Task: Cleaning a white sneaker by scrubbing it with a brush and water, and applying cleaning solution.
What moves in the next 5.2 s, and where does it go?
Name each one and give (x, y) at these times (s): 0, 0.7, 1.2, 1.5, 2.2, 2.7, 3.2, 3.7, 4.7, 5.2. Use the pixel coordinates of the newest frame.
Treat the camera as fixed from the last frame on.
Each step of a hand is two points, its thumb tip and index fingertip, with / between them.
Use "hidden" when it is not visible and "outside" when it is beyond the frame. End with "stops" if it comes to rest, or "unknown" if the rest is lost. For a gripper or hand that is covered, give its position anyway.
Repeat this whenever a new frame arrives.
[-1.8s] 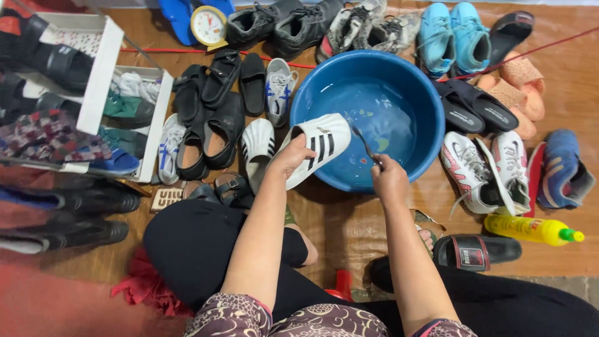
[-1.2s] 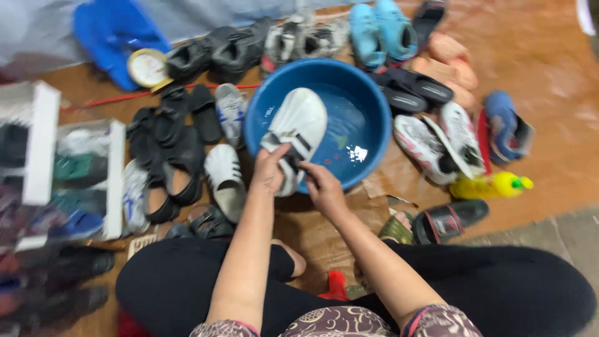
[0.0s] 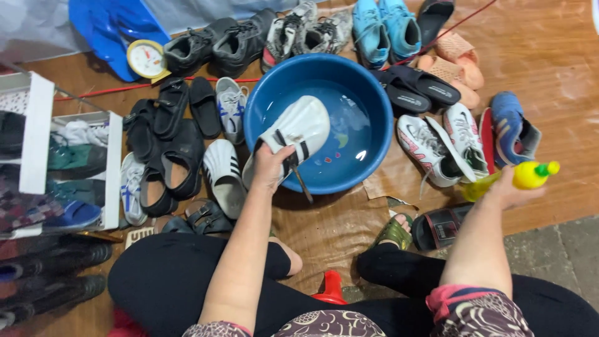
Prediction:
white slip-on sneaker with black stripes: (291, 139) (302, 134) (301, 133) (304, 133) (306, 134) (303, 131) (305, 136) (305, 131) (313, 131) (314, 131)
dark toothbrush: (300, 180) (311, 170) (313, 170) (316, 171) (315, 171) (321, 163) (325, 166) (314, 175) (340, 147) (341, 147)
yellow dish soap bottle with green cap: (510, 180) (402, 38) (391, 29) (392, 35) (411, 43) (403, 129) (403, 134) (442, 94) (449, 51) (457, 51)
left hand: (290, 150)/(285, 136) (319, 150)/(311, 137) (321, 147)/(314, 138) (325, 148)/(317, 135) (322, 143)/(317, 140) (333, 135)/(316, 134) (333, 138)/(318, 140) (333, 147)/(318, 152) (341, 155)/(330, 153) (340, 155)/(333, 150)
right hand: (510, 166)/(550, 181) (364, 75)/(338, 66) (370, 65)/(338, 62) (370, 71)/(336, 67) (370, 78)/(352, 74) (371, 144)/(365, 105) (371, 146)/(362, 114) (402, 116)/(382, 82) (395, 86)/(368, 75) (404, 87)/(376, 71)

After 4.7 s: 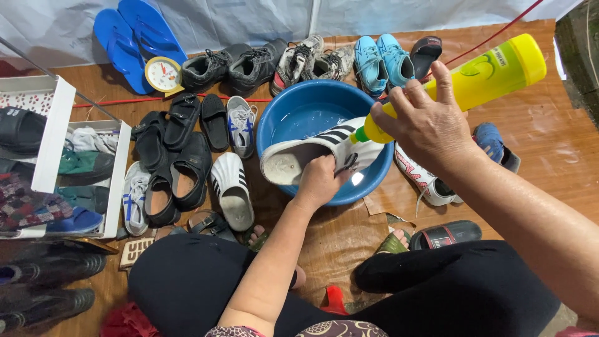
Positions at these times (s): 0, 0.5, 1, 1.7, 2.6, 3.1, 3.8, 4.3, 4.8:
white slip-on sneaker with black stripes: (323, 150) (325, 149) (324, 145) (326, 146) (316, 144) (310, 141) (311, 146) (308, 146) (314, 151)
dark toothbrush: (347, 166) (349, 166) (343, 162) (329, 182) (327, 175) (355, 141) (372, 136) (338, 158) (370, 137)
yellow dish soap bottle with green cap: (454, 88) (458, 89) (398, 125) (430, 202) (435, 196) stops
left hand: (348, 173)/(338, 170) (347, 173)/(340, 168) (353, 168)/(333, 173) (339, 167)/(325, 165) (345, 162)/(329, 159) (333, 157)/(318, 164) (327, 168)/(320, 172) (329, 176)/(320, 179) (334, 181)/(325, 189)
right hand: (402, 114)/(380, 103) (408, 116)/(386, 101) (388, 147)/(396, 104) (416, 201)/(442, 196) (319, 198)/(335, 179) (367, 172)/(362, 150) (381, 163)/(377, 146) (361, 183)/(347, 169) (387, 159)/(375, 142)

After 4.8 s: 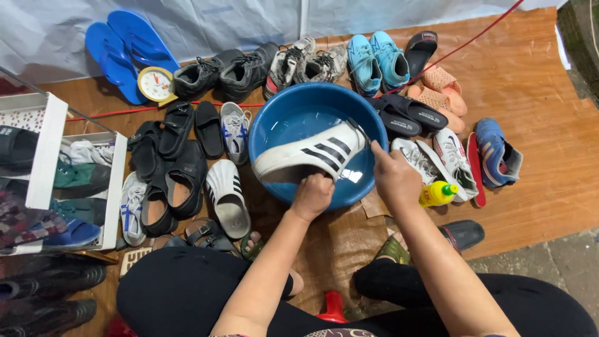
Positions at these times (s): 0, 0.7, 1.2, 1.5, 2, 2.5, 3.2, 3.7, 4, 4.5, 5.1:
white slip-on sneaker with black stripes: (312, 154) (316, 151) (315, 158) (318, 157) (315, 156) (313, 155) (308, 150) (319, 159) (315, 158) (325, 161) (316, 159)
dark toothbrush: (366, 138) (362, 153) (371, 141) (363, 142) (336, 170) (336, 167) (341, 155) (323, 159) (327, 166) (322, 160) (336, 162)
left hand: (333, 183)/(325, 191) (332, 174)/(328, 180) (329, 173)/(325, 179) (321, 178)/(321, 154) (318, 179)/(316, 146) (316, 180)/(315, 148) (310, 177)/(317, 155) (318, 185)/(324, 154) (315, 184)/(321, 152) (318, 187)/(324, 161) (268, 147)/(321, 129)
right hand: (384, 159)/(371, 143) (376, 171)/(363, 158) (382, 170)/(376, 154) (374, 172)/(368, 155) (352, 198)/(344, 182) (351, 197)/(341, 180) (357, 179)/(351, 164) (340, 184)/(332, 167) (344, 192)/(334, 175) (339, 185)/(328, 169) (352, 185)/(343, 170)

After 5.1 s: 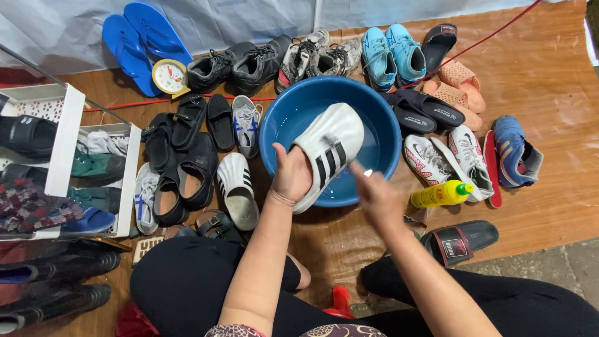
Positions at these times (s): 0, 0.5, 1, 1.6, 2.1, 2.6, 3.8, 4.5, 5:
white slip-on sneaker with black stripes: (324, 154) (332, 155) (322, 156) (316, 155) (312, 162) (317, 160) (292, 180) (293, 172) (299, 164)
dark toothbrush: (344, 156) (379, 127) (335, 165) (328, 177) (352, 144) (352, 154) (564, 206) (356, 157) (333, 140)
left hand: (276, 140)/(330, 123) (298, 153)/(325, 134) (281, 137)/(319, 126) (259, 133)/(307, 124) (341, 175)/(329, 144) (301, 147)/(307, 133) (284, 182)/(284, 164) (287, 172)/(287, 175) (291, 167)/(292, 158)
right hand: (360, 180)/(351, 165) (387, 158)/(384, 139) (357, 189)/(343, 171) (353, 199)/(338, 184) (331, 165)/(333, 170) (344, 178)/(339, 175) (421, 211)/(421, 196) (369, 170)/(367, 166) (353, 163)/(342, 146)

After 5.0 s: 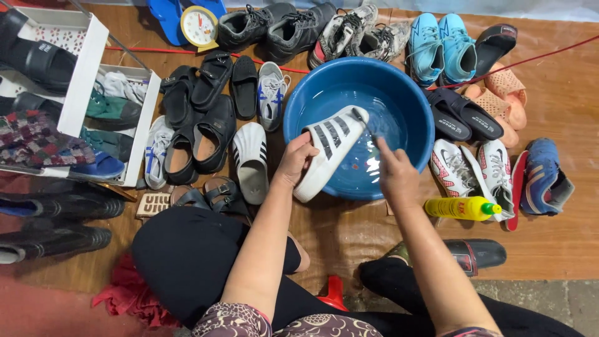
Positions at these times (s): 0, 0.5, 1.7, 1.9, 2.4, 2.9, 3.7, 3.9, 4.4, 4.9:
white slip-on sneaker with black stripes: (328, 148) (332, 145) (388, 116) (378, 118) (361, 108) (359, 111) (347, 104) (340, 109) (336, 101) (332, 109)
dark toothbrush: (369, 129) (350, 152) (451, 94) (440, 93) (385, 112) (395, 104) (379, 115) (385, 113) (366, 124) (405, 93)
left hand: (319, 150)/(321, 141) (325, 150)/(327, 138) (375, 143)/(381, 125) (367, 75)/(379, 86) (329, 68)/(364, 75) (332, 74)/(365, 80) (354, 138)/(357, 129) (357, 150)/(363, 128) (367, 136)/(351, 145) (333, 133)/(348, 116)
right hand: (384, 158)/(377, 138) (380, 177)/(364, 164) (457, 109)/(446, 105) (448, 99)/(438, 121) (407, 146)/(397, 117) (407, 138)/(398, 110) (398, 148)/(389, 123) (405, 146)/(395, 118) (390, 153)/(378, 128) (408, 136)/(403, 108)

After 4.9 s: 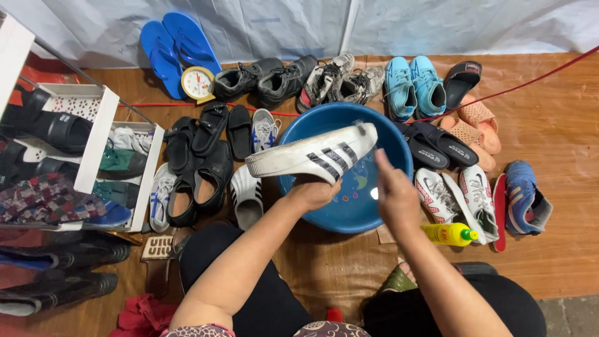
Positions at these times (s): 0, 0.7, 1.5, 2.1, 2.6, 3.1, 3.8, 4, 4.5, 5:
dark toothbrush: (372, 142) (322, 165) (323, 166) (370, 141) (368, 146) (327, 179) (373, 144) (341, 169) (372, 141) (340, 166)
left hand: (317, 176)/(329, 160) (314, 169)/(327, 153) (315, 164)/(328, 149) (311, 166)/(323, 154) (330, 183)/(325, 186) (329, 182)/(328, 190) (323, 191)/(326, 167) (321, 189)/(322, 159) (316, 185)/(320, 156) (303, 142)/(323, 140)
right hand: (379, 180)/(371, 155) (351, 197)/(338, 173) (350, 193)/(336, 170) (378, 175)/(371, 152) (374, 182)/(367, 159) (357, 198)/(342, 178) (379, 183)/(369, 161) (363, 194)/(348, 173) (382, 178)/(373, 155) (357, 197)/(345, 177)

